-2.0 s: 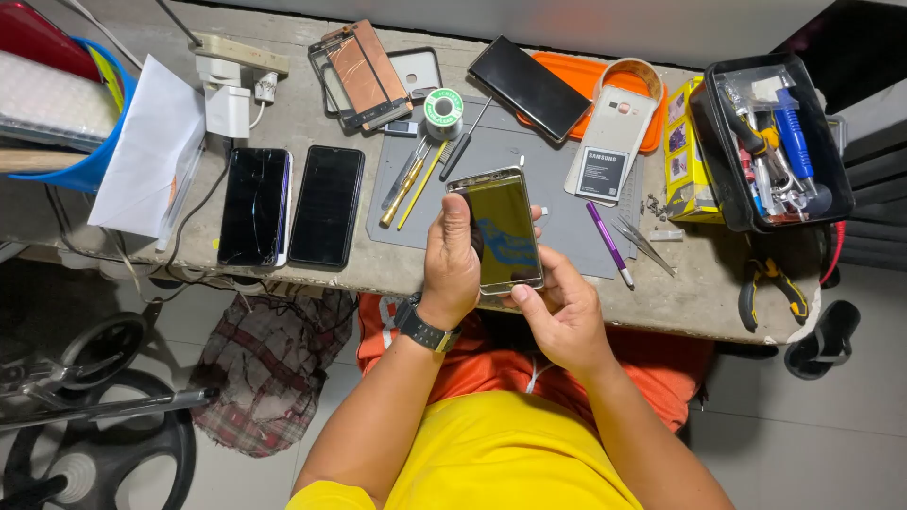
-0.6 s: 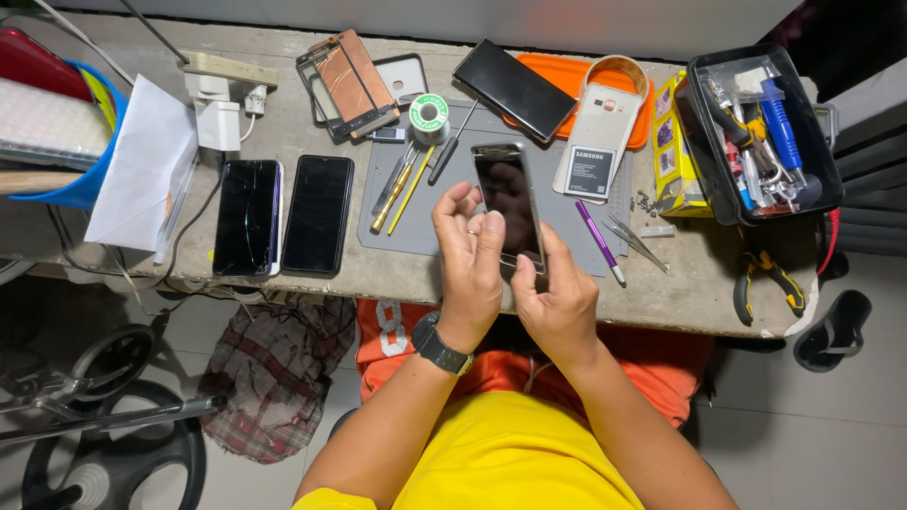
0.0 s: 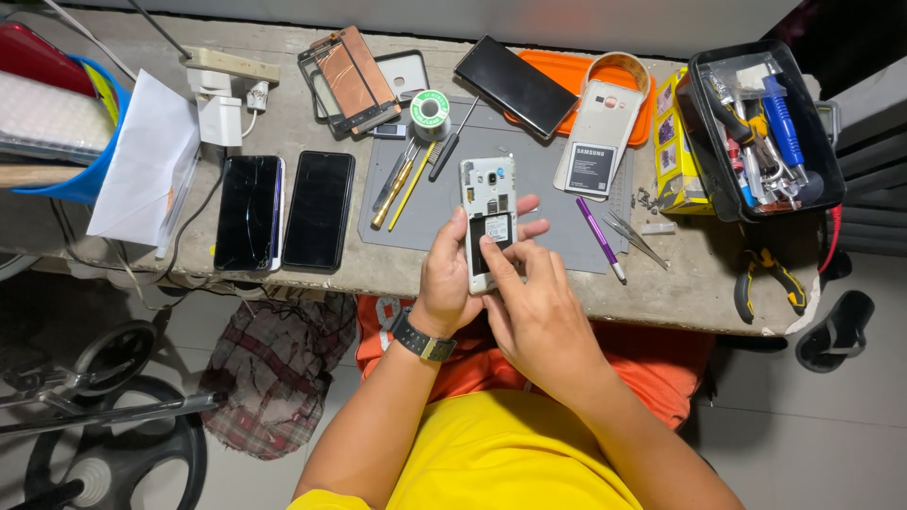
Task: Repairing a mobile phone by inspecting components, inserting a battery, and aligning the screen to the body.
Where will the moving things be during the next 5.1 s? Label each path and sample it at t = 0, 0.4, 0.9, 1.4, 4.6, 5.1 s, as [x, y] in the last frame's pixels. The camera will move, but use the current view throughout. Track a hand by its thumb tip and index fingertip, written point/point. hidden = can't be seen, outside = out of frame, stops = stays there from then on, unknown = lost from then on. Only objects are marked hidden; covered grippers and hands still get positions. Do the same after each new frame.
white Samsung phone with open back: [490, 222] [506, 257] [519, 303] [524, 303] [536, 293] [536, 293]
left hand: [458, 208]/[512, 193] [489, 221]/[545, 240] [522, 268]/[558, 301] [530, 269]/[561, 297] [523, 268]/[513, 298] [522, 268]/[513, 298]
right hand: [493, 295]/[484, 242] [569, 241]/[562, 220] [548, 249]/[537, 240] [553, 254]/[539, 247] [544, 261]/[532, 234] [542, 262]/[530, 235]

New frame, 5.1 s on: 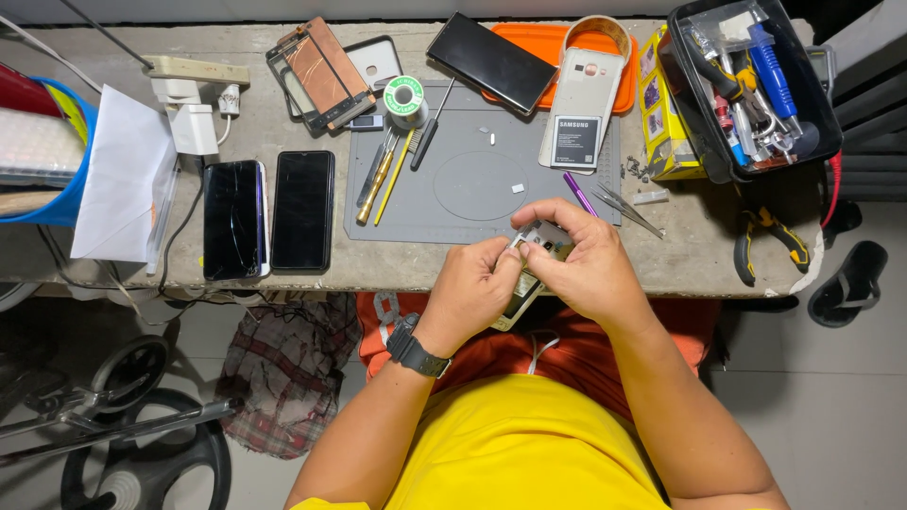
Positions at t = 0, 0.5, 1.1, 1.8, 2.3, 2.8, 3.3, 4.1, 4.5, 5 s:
white Samsung phone with open back: [527, 276] [525, 277] [519, 269] [456, 218] [459, 215] [436, 220] [440, 218] [441, 217] [436, 214] [428, 212]
Samsung phone battery: [575, 142] [575, 142] [575, 142] [575, 142] [575, 142] [576, 147] [570, 144] [513, 214] [507, 216] [455, 240]
left hand: [511, 251]/[505, 283] [506, 250]/[508, 280] [495, 243]/[500, 273] [404, 188]/[468, 175] [417, 196]/[486, 174] [394, 201]/[462, 184] [395, 197]/[466, 183] [395, 196]/[466, 179] [389, 199]/[456, 176] [382, 203]/[444, 174]
right hand: [530, 244]/[515, 217] [525, 247]/[510, 220] [521, 236]/[527, 185] [497, 251]/[493, 221] [493, 247]/[492, 225] [570, 165]/[567, 125] [567, 166]/[560, 127] [537, 211]/[517, 184] [523, 221]/[515, 185] [450, 280]/[465, 227]

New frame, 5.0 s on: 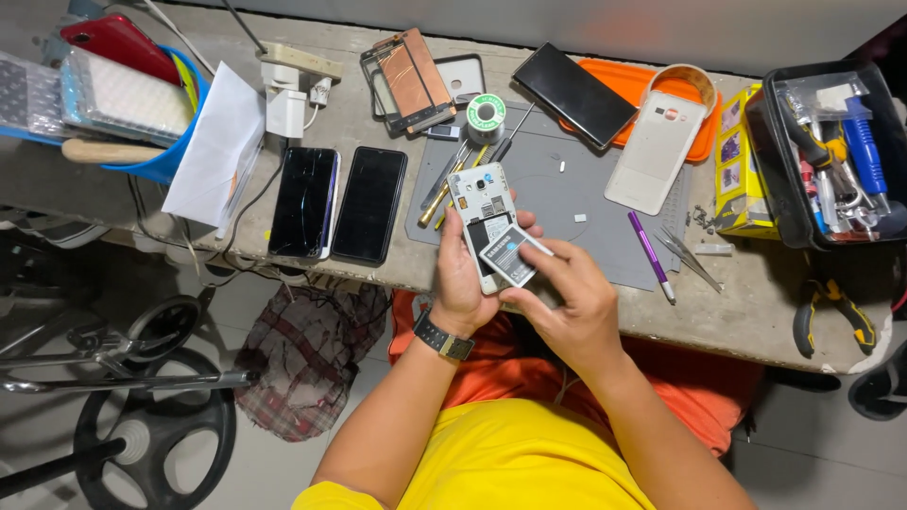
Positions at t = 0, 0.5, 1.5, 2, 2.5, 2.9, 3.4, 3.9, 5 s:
white Samsung phone with open back: [489, 224] [492, 227] [500, 231] [489, 218] [481, 225] [442, 235] [204, 334] [207, 363] [234, 363]
Samsung phone battery: [516, 255] [497, 264] [503, 249] [498, 231] [491, 239] [451, 256] [221, 352] [217, 376] [234, 385]
black multi-head charging cable: [227, 252] [227, 252] [227, 252] [227, 252] [227, 252] [227, 252] [227, 252] [227, 252] [296, 343]
left hand: [448, 208]/[510, 190] [447, 208]/[515, 195] [462, 212]/[521, 199] [457, 205]/[510, 191] [467, 215]/[488, 189] [436, 222]/[463, 192] [197, 336]/[223, 279] [208, 360]/[222, 323] [226, 378]/[274, 321]
right hand: [503, 292]/[528, 244] [504, 288]/[498, 265] [506, 255]/[505, 248] [496, 289]/[498, 253] [505, 292]/[501, 258] [500, 300]/[496, 275] [491, 289]/[482, 290] [363, 379]/[354, 379] [308, 395]/[290, 370]

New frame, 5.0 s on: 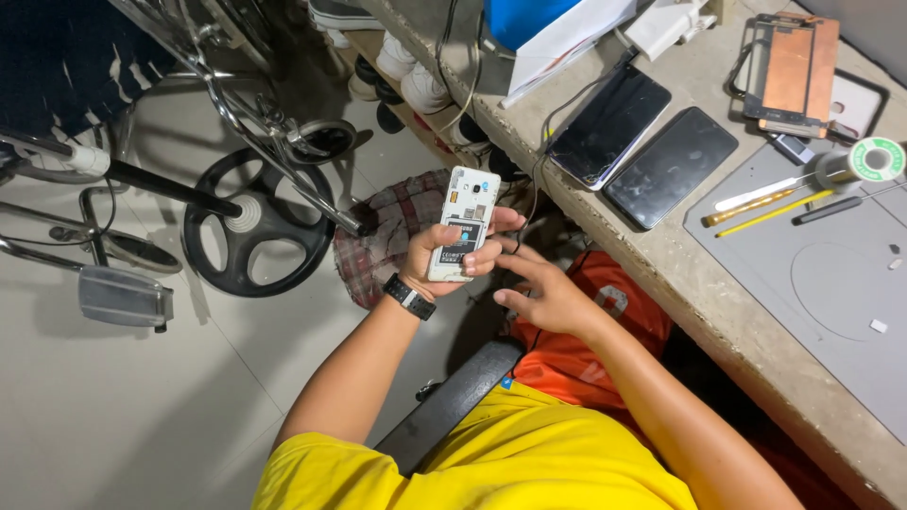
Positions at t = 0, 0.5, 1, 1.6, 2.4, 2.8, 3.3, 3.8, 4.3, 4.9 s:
white Samsung phone with open back: [463, 224] [469, 277] [448, 212] [376, 234] [415, 213] [402, 210] [445, 250] [809, 361] [905, 394] outside
Samsung phone battery: [458, 244] [461, 296] [449, 237] [385, 252] [417, 234] [405, 226] [545, 282] [788, 378] [877, 404] [897, 367]
black multi-head charging cable: [519, 244] [528, 255] [512, 313] [582, 291] [645, 333] [771, 311] [839, 289] outside outside outside
left hand: [457, 233]/[513, 211] [456, 287]/[512, 266] [439, 213]/[500, 185] [388, 232]/[411, 196] [417, 213]/[457, 189] [411, 202]/[426, 192] [472, 257]/[479, 233] [815, 398]/[867, 376] [899, 412]/outside outside
right hand: [495, 293]/[488, 261] [528, 223]/[525, 202] [519, 344]/[507, 312] [617, 246]/[623, 234] [681, 364]/[665, 326] outside outside outside outside outside

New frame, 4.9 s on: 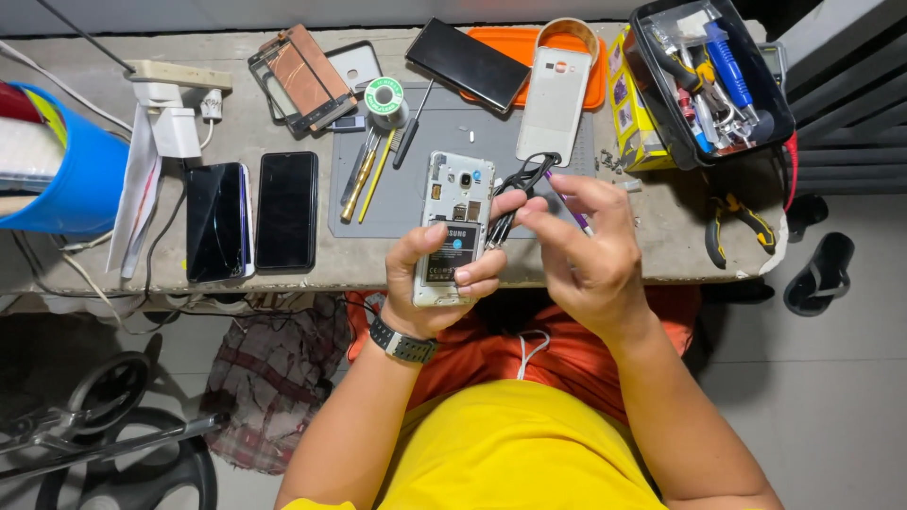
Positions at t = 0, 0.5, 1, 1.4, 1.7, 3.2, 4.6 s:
white Samsung phone with open back: [453, 229] [444, 248] [390, 227] [413, 211] [410, 212] [399, 228] [536, 216]
Samsung phone battery: [452, 252] [439, 274] [392, 248] [416, 215] [415, 217] [430, 250] hidden
black multi-head charging cable: [513, 191] [502, 237] [526, 357] [468, 286] [471, 274] [482, 276] hidden
left hand: [441, 232]/[518, 192] [432, 260]/[507, 216] [379, 221]/[444, 192] [387, 172]/[434, 181] [388, 171]/[430, 177] [415, 223]/[405, 174] [509, 266]/[515, 176]
right hand: [546, 220]/[525, 208] [517, 244]/[511, 241] [542, 281]/[526, 264] [472, 287]/[464, 274] [479, 276]/[470, 267] [482, 279]/[478, 279] [606, 197]/[580, 181]

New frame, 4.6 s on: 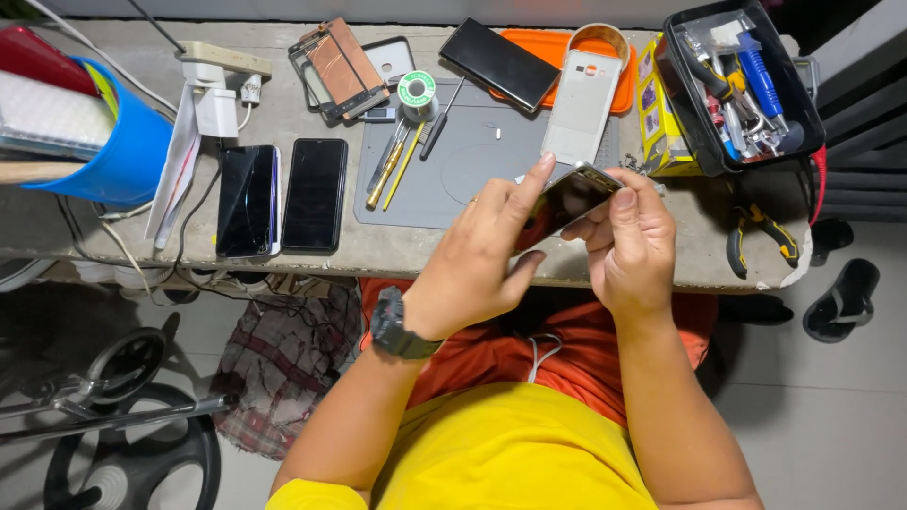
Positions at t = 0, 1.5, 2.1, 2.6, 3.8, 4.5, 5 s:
white Samsung phone with open back: [560, 207] [501, 223] stops
black multi-head charging cable: hidden [401, 324] [445, 310] [422, 321] stops
left hand: [530, 255]/[544, 163] [468, 265]/[485, 223] stops
right hand: [630, 193]/[605, 176] [562, 199]/[542, 185] [567, 202]/[549, 187] [565, 201]/[545, 185] stops

